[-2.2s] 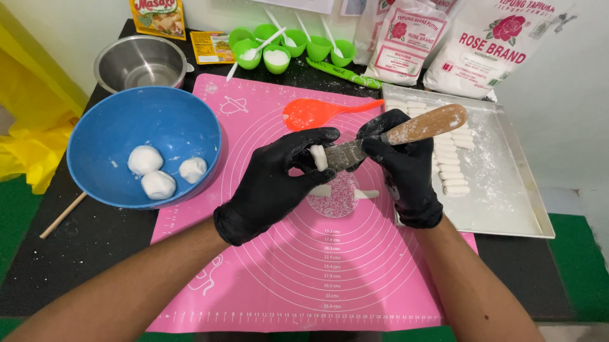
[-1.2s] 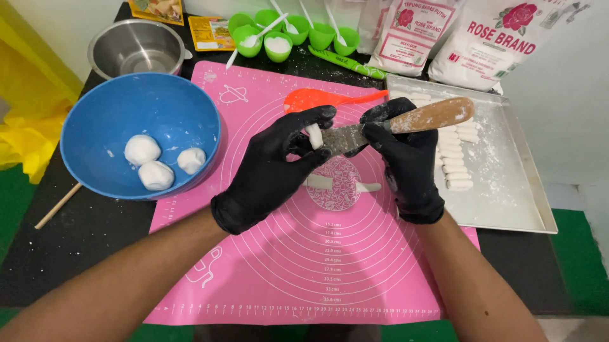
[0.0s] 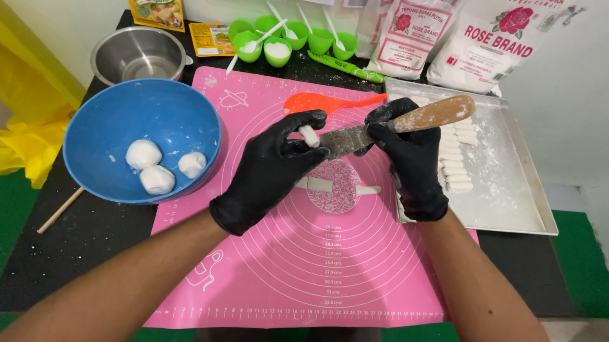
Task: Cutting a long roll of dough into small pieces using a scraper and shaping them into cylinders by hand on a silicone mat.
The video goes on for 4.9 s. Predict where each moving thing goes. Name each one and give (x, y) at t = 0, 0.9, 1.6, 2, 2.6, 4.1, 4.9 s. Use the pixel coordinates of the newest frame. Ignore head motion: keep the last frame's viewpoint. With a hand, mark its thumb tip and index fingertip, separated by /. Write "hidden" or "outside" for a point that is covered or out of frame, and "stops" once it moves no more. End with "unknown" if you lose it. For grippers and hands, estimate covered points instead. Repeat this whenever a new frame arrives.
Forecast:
metal scraper with wooden handle: (397, 125) (393, 138) (404, 117) (408, 102) (363, 128) (364, 120) (364, 120)
small white dough piece: (309, 136) (317, 150) (305, 135) (306, 138) (307, 141) (307, 136) (327, 149)
left hand: (325, 151)/(320, 115) (331, 159)/(328, 114) (321, 139)/(320, 119) (324, 140)/(321, 130) (315, 135)/(317, 125) (324, 141)/(323, 126) (320, 142)/(320, 115)
right hand: (360, 125)/(376, 113) (351, 137)/(369, 123) (369, 111)/(388, 105) (386, 96)/(394, 104) (354, 120)/(355, 110) (335, 134)/(340, 114) (315, 157)/(324, 136)

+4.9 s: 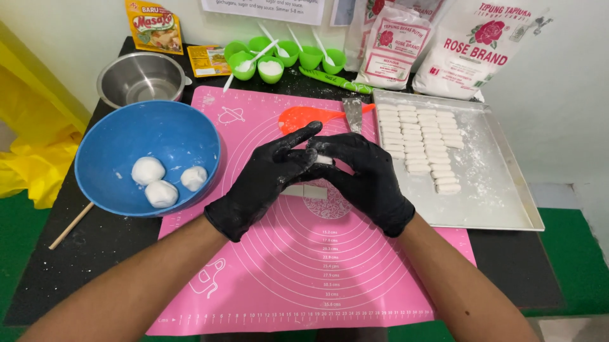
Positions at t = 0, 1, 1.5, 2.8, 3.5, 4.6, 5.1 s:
small white dough piece: (322, 159) (320, 156) (323, 157) (318, 151) (322, 150) (303, 144) (301, 146)
left hand: (315, 152)/(314, 127) (318, 147)/(319, 126) (312, 147)/(317, 130) (314, 145)/(318, 128) (313, 146)/(316, 127) (278, 77)/(337, 83) (268, 90)/(329, 90)
right hand: (311, 166)/(318, 147) (312, 165)/(319, 143) (313, 167)/(320, 144) (317, 159)/(326, 140) (312, 160)/(323, 138) (285, 179)/(307, 121) (283, 219)/(283, 147)

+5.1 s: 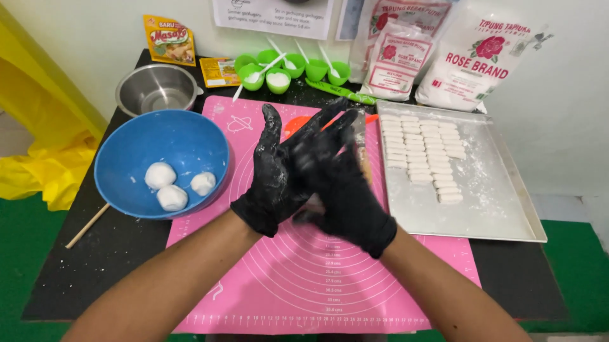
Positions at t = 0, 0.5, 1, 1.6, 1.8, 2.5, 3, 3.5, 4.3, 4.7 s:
small white dough piece: (309, 155) (306, 157) (304, 158) (317, 172) (316, 172) (309, 166) (302, 163) (299, 173) (311, 186) (298, 167)
left hand: (279, 102)/(336, 103) (278, 101)/(336, 102) (271, 104)/(335, 102) (297, 108)/(350, 127) (304, 115)/(351, 129) (281, 106)/(341, 111) (269, 103)/(333, 101) (274, 105)/(335, 108) (299, 110)/(355, 132) (266, 104)/(327, 102)
right hand: (290, 226)/(291, 156) (285, 238)/(284, 163) (314, 186)/(335, 125) (307, 191)/(312, 153) (310, 191)/(313, 157) (308, 188)/(317, 140) (292, 216)/(299, 141) (309, 183)/(318, 138) (304, 202)/(304, 167) (303, 195)/(308, 143)

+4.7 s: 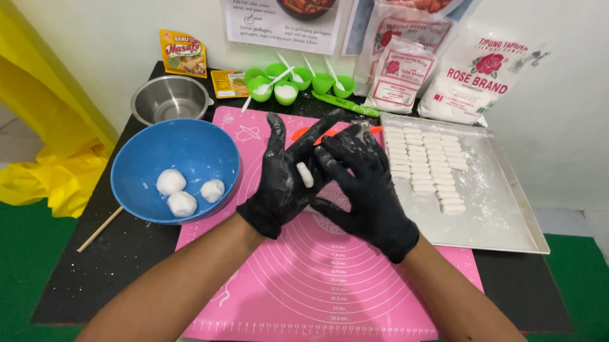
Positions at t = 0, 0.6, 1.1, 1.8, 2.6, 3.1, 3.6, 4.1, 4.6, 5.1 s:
small white dough piece: (305, 175) (300, 174) (314, 170) (314, 168) (318, 173) (311, 160) (308, 163) (304, 172) (318, 186) (317, 185)
left hand: (277, 113)/(335, 112) (282, 109)/(341, 106) (278, 110)/(333, 112) (284, 114)/(339, 112) (292, 117)/(345, 120) (276, 106)/(340, 100) (261, 107)/(332, 97) (266, 111)/(333, 101) (293, 123)/(355, 125) (293, 117)/(359, 124)
right hand: (310, 202)/(316, 152) (288, 238)/(296, 166) (304, 215)/(315, 150) (308, 215)/(322, 146) (318, 192)/(322, 160) (298, 204)/(312, 142) (294, 218)/(311, 153) (289, 233)/(300, 163) (318, 194)/(318, 172) (317, 202)/(316, 174)

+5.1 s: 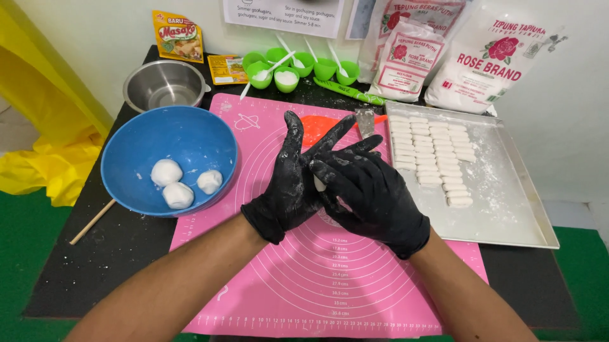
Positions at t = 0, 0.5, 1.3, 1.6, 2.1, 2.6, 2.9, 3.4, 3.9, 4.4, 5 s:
small white dough piece: (320, 181) (302, 165) (319, 159) (315, 162) (307, 167) (317, 179) (311, 169) (306, 160) (310, 159) (311, 160) (315, 164)
left hand: (295, 109)/(365, 116) (277, 93)/(350, 87) (270, 101)/(345, 97) (271, 103)/(347, 97) (283, 101)/(343, 107) (293, 115)/(357, 118) (287, 102)/(347, 107) (273, 95)/(339, 91) (275, 104)/(335, 98) (276, 104)/(337, 99) (285, 103)/(345, 101)
right hand: (319, 198)/(318, 169) (292, 225)/(300, 156) (312, 198)/(332, 135) (294, 219)/(303, 151) (322, 185)/(343, 138) (312, 197)/(317, 162) (316, 191)/(327, 151) (293, 221)/(310, 147) (308, 221)/(322, 135) (309, 209)/(325, 134) (330, 172)/(348, 139)

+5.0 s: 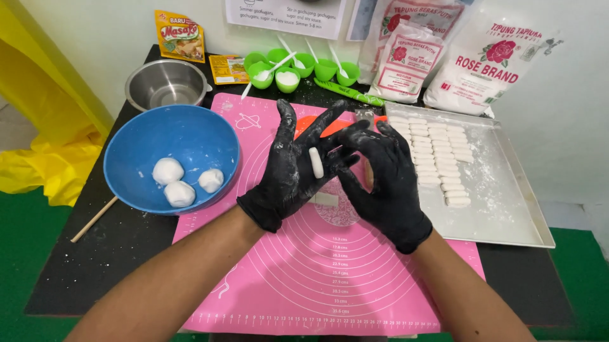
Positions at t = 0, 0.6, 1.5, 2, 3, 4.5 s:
small white dough piece: (316, 162) (323, 176) (310, 165) (307, 170) (335, 158) (349, 149)
left hand: (286, 102)/(345, 100) (313, 108)/(358, 117) (283, 102)/(332, 99) (276, 102)/(333, 99) (302, 109)/(323, 101) (336, 137)/(338, 124)
right hand: (330, 171)/(348, 137) (318, 196)/(322, 158) (312, 185)/(318, 158) (317, 182)/(324, 168) (324, 167)/(327, 153) (344, 160)/(353, 137)

